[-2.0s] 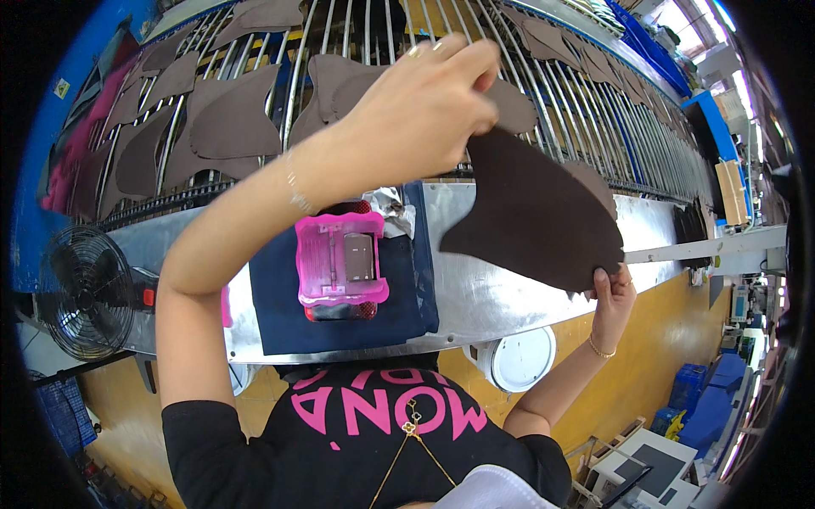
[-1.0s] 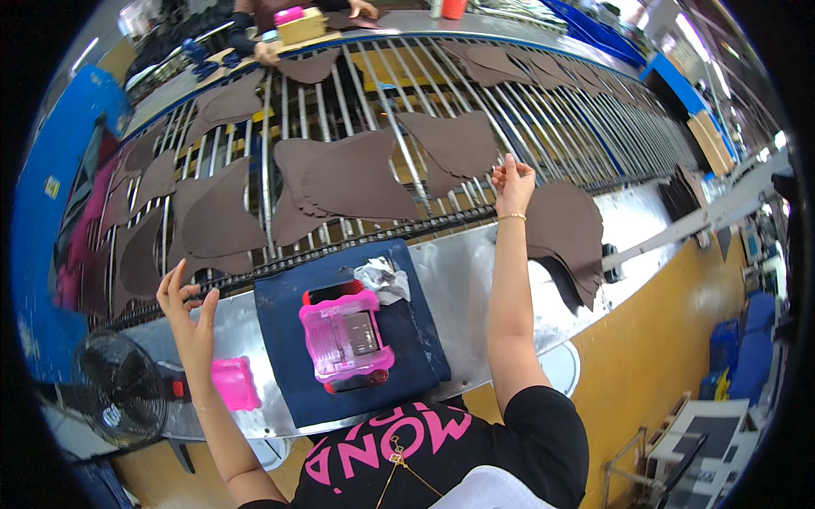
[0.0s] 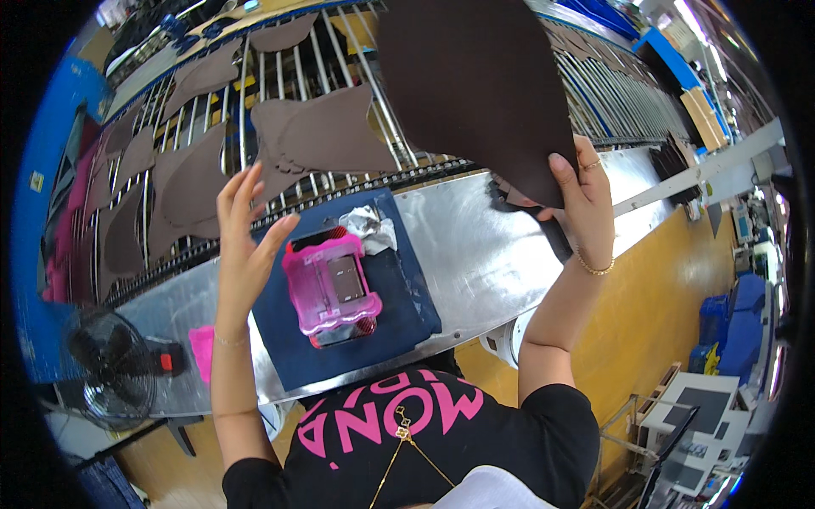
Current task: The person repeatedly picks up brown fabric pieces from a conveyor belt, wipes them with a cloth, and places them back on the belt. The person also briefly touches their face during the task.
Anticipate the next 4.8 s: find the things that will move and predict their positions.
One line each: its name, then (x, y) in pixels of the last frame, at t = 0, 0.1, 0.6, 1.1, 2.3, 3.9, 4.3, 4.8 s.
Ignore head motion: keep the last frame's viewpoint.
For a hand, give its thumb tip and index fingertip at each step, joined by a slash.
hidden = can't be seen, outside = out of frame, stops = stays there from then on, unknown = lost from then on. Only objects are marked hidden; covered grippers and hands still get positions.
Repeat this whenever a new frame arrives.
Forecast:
brown fabric piece: (475, 87) (385, 107) (243, 197) (445, 231) (430, 115) stops
brown fabric piece: hidden hidden (558, 178) (558, 178) (558, 178) (559, 163) (328, 118) (295, 206)
left hand: (291, 212)/(268, 172) (275, 212)/(266, 185) (154, 309)/(152, 299) (284, 278)/(282, 269) (239, 237)/(222, 204) (270, 254)/(254, 219) (229, 252)/(229, 225) (176, 313)/(174, 304)
right hand: (555, 155)/(549, 142) (508, 157)/(498, 144) (344, 261)/(335, 254) (470, 269)/(467, 260) (518, 123)/(520, 115) (611, 184)/(612, 180) (449, 191)/(463, 172) (371, 266)/(362, 254)

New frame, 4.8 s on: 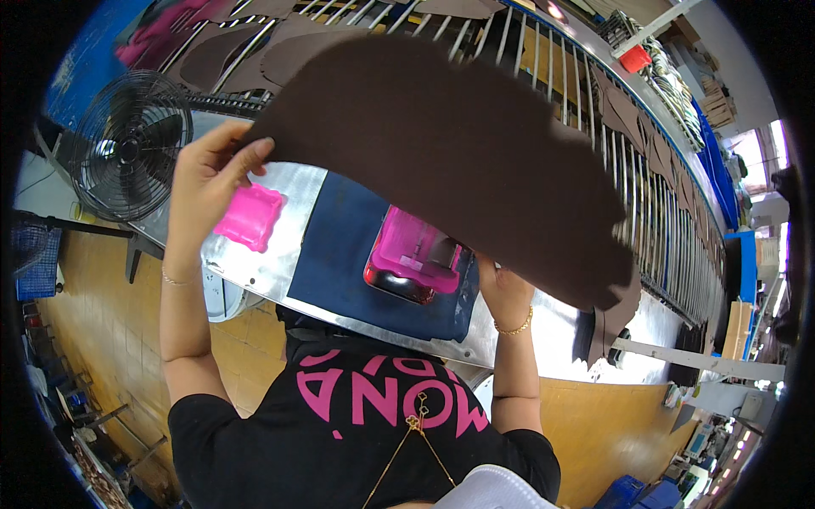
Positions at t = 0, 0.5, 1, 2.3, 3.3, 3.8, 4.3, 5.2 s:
brown fabric piece: (446, 153) (544, 312) (584, 217) (571, 174) stops
left hand: (265, 150)/(266, 141) (440, 243)/(447, 233) (647, 178)/(641, 172) (502, 357)/(535, 296) (542, 341)/(567, 305) (559, 345)/(573, 311) (545, 332)/(562, 310) (488, 337)/(524, 328)
right hand: (470, 249)/(475, 234) (539, 336)/(542, 333) (584, 278)/(634, 247) (612, 316)/(588, 315) (575, 318)/(566, 318) (571, 317)/(567, 317) (569, 315)/(571, 315) (703, 363)/(696, 354)

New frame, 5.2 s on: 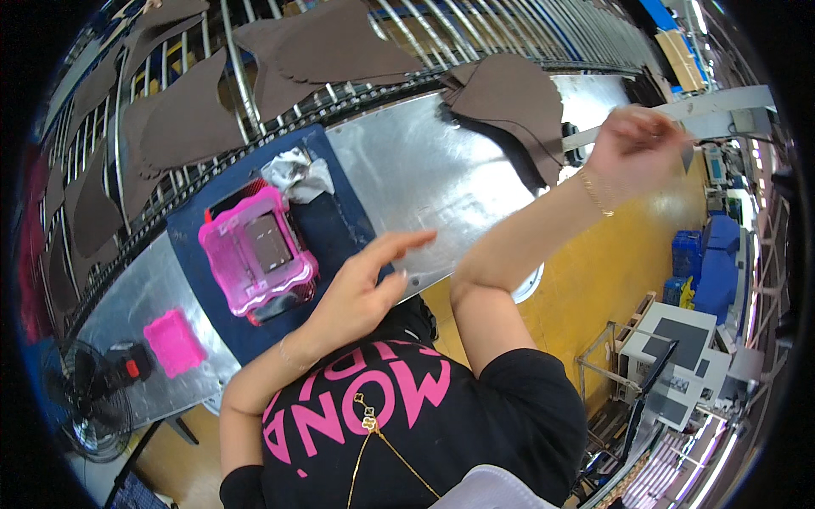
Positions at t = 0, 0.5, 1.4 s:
brown fabric piece: (514, 102) (511, 98) (175, 112)
left hand: (397, 278)/(429, 235) (369, 361)/(395, 328) (77, 306)/(76, 287)
right hand: (685, 126)/(669, 119) (545, 138)/(567, 141) (271, 194)/(275, 162)

